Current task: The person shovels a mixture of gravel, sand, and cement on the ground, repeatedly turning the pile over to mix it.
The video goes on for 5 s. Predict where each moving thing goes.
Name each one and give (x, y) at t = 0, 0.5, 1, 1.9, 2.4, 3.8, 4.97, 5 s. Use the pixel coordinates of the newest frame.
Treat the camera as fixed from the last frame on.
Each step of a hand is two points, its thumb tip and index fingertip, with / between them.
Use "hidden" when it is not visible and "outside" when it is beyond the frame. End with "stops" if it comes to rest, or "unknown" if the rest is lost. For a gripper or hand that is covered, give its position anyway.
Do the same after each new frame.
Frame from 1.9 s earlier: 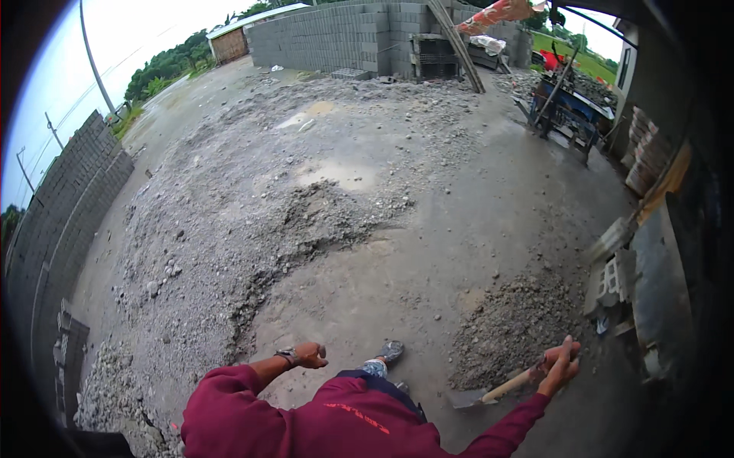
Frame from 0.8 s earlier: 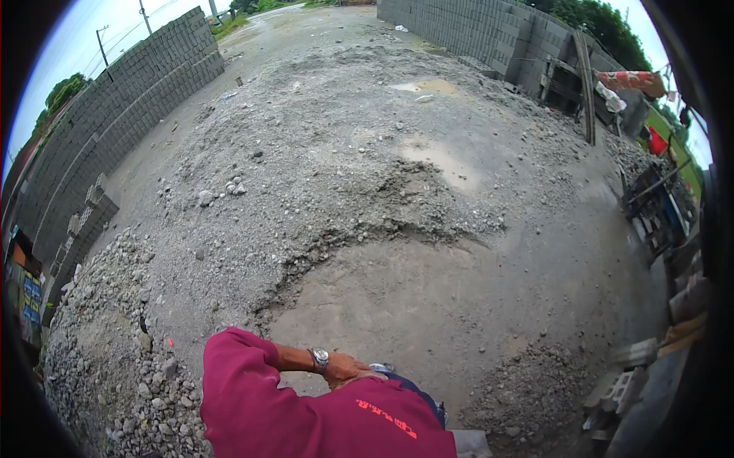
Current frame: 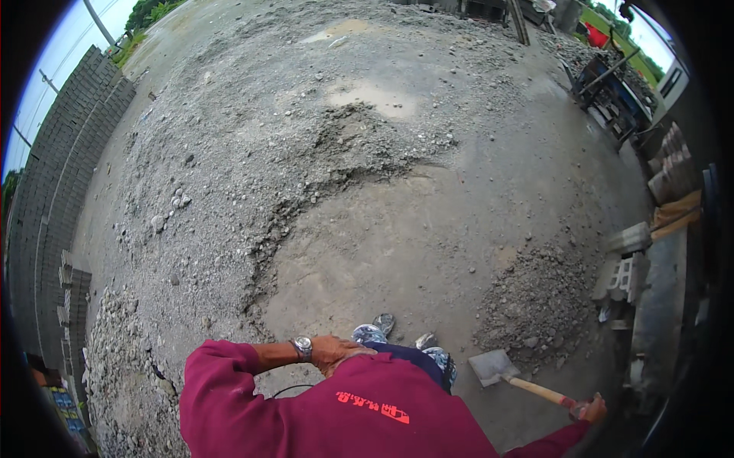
shovel with wooden shaft and red D-grip: (534, 389) (537, 387) (546, 386) (555, 373) (530, 374) (352, 368) (314, 372) (305, 371)
left hand: (331, 383)/(373, 352) (338, 382)/(378, 348) (369, 381)/(393, 348) (382, 441)/(409, 406) (376, 435)/(367, 403) (379, 361)/(382, 362) (345, 364)/(348, 366) (339, 361)/(343, 363)
right hand: (600, 392)/(593, 400) (603, 391)/(595, 400) (620, 376)/(614, 387) (630, 337)/(627, 347) (573, 328)/(578, 331) (420, 362)/(413, 364) (364, 363)/(359, 366) (358, 359)/(354, 362)

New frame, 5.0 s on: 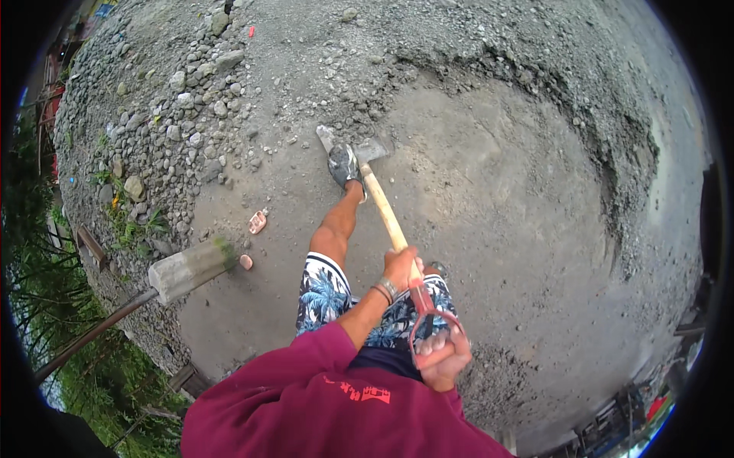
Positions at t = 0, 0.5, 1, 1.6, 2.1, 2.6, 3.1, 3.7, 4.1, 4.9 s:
shovel with wooden shaft and red D-grip: (388, 218) (397, 236) (394, 211) (407, 212) (441, 273) (475, 338) (499, 209) (457, 110) (454, 117) (484, 138)
left hand: (422, 259)/(421, 263) (429, 272)/(428, 277) (424, 241)/(425, 247) (413, 195)/(413, 201) (404, 251)/(403, 255) (444, 322)/(445, 325) (510, 217)/(508, 221) (472, 126)/(471, 130) (462, 124)/(463, 139) (452, 120)/(452, 125)
right hand: (466, 334)/(455, 324) (467, 354)/(456, 338) (468, 318)/(463, 304) (488, 318)/(489, 320) (570, 304)/(575, 299) (598, 333)/(595, 319) (582, 291)/(573, 289) (562, 168)/(552, 157) (558, 178)/(554, 174) (619, 184)/(621, 184)

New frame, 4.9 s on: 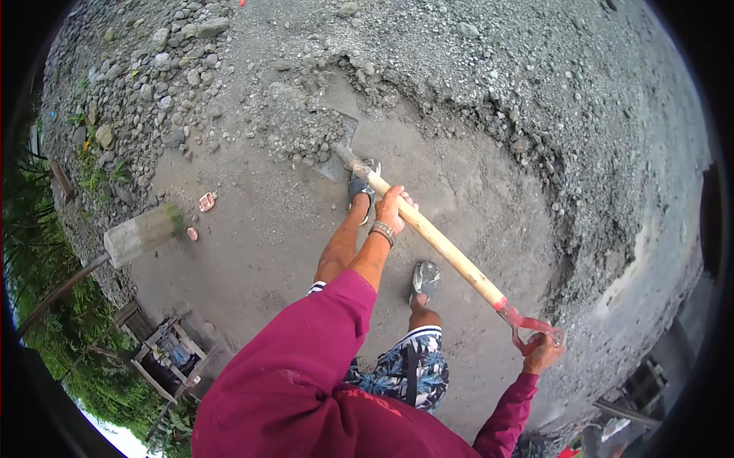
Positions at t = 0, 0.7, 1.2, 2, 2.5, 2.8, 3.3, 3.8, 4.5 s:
shovel with wooden shaft and red D-grip: (422, 226) (331, 407) (379, 290) (335, 145) (350, 154) (377, 161) (369, 158) (344, 166) (343, 409)
left hand: (400, 185)/(398, 191) (289, 383)/(292, 382) (394, 263)/(395, 266) (372, 171)/(374, 177) (387, 163)/(388, 167) (389, 171)/(392, 177) (363, 136)/(362, 140) (327, 139)/(326, 144) (308, 384)/(311, 384)
right hand: (546, 329)/(548, 330) (473, 395)/(482, 381) (463, 418)/(466, 391) (432, 264)/(433, 237) (454, 236)/(453, 223) (478, 254)/(478, 251) (468, 244)/(464, 244) (477, 236)/(482, 237) (464, 406)/(473, 394)

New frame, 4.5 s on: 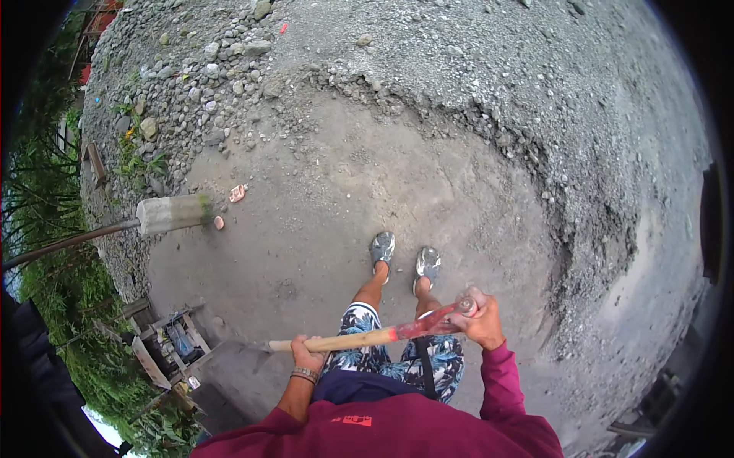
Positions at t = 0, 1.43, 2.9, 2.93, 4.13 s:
shovel with wooden shaft and red D-grip: (335, 342) (414, 156) (417, 207) (416, 212) (467, 261)
left hand: (305, 334)/(308, 336) (429, 188)/(427, 191) (405, 178)/(401, 182) (398, 184)/(394, 188) (468, 279)/(465, 281)
right hand: (451, 321)/(459, 309) (460, 251)/(463, 240) (508, 289)/(512, 292) (514, 289)/(518, 294) (492, 360)/(489, 351)

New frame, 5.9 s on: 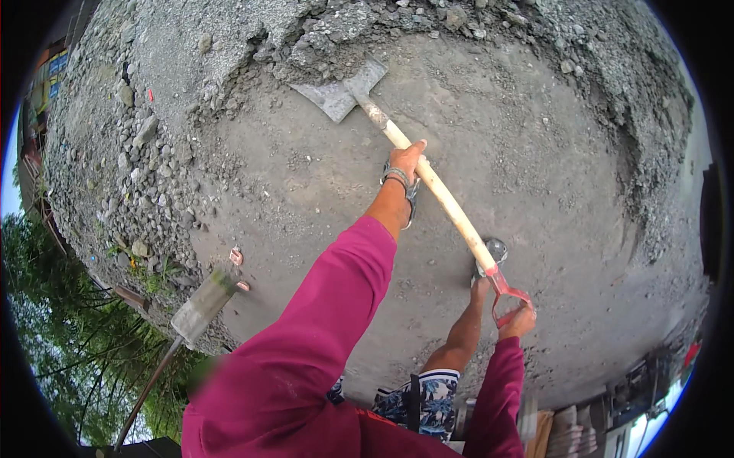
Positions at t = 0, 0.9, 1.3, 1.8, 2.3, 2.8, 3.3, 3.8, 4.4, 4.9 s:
shovel with wooden shaft and red D-grip: (425, 173) (410, 360) (406, 431) (486, 325) (506, 319) (467, 170) (449, 146) (492, 191) (421, 434) (426, 410)
left hand: (420, 141)/(418, 151) (346, 303)/(349, 314) (364, 398)/(369, 395) (493, 284)/(488, 282) (527, 343)/(524, 347) (498, 202)/(496, 210) (453, 122)/(451, 133) (480, 148)/(476, 155) (368, 380)/(373, 390) (400, 374)/(405, 375)
right hand: (522, 302)/(520, 300) (611, 369)/(621, 369) (543, 424)/(555, 418) (544, 443)/(548, 425) (547, 449)/(552, 425) (555, 350)/(563, 320) (543, 303)/(543, 302) (603, 339)/(602, 343) outside/(582, 457) (574, 435)/(581, 415)

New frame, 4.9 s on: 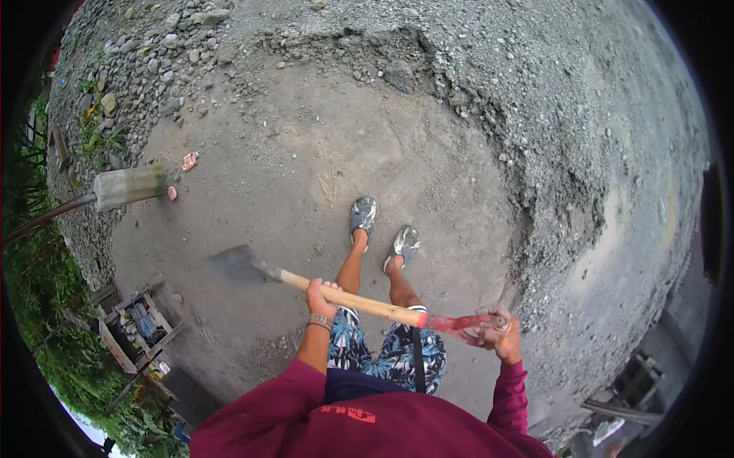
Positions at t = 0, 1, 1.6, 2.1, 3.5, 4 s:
shovel with wooden shaft and red D-grip: (344, 299) (424, 161) (418, 132) (414, 146) (425, 177) (323, 278)
left hand: (319, 279)/(321, 283) (435, 199)/(432, 202) (426, 160)/(423, 165) (424, 163)/(419, 171) (421, 153)/(418, 156) (296, 260)/(299, 266)
right hand: (476, 331)/(479, 315) (475, 279)/(473, 267) (454, 233)/(454, 224) (455, 253)/(455, 252) (519, 292)/(519, 290) (477, 270)/(489, 272)

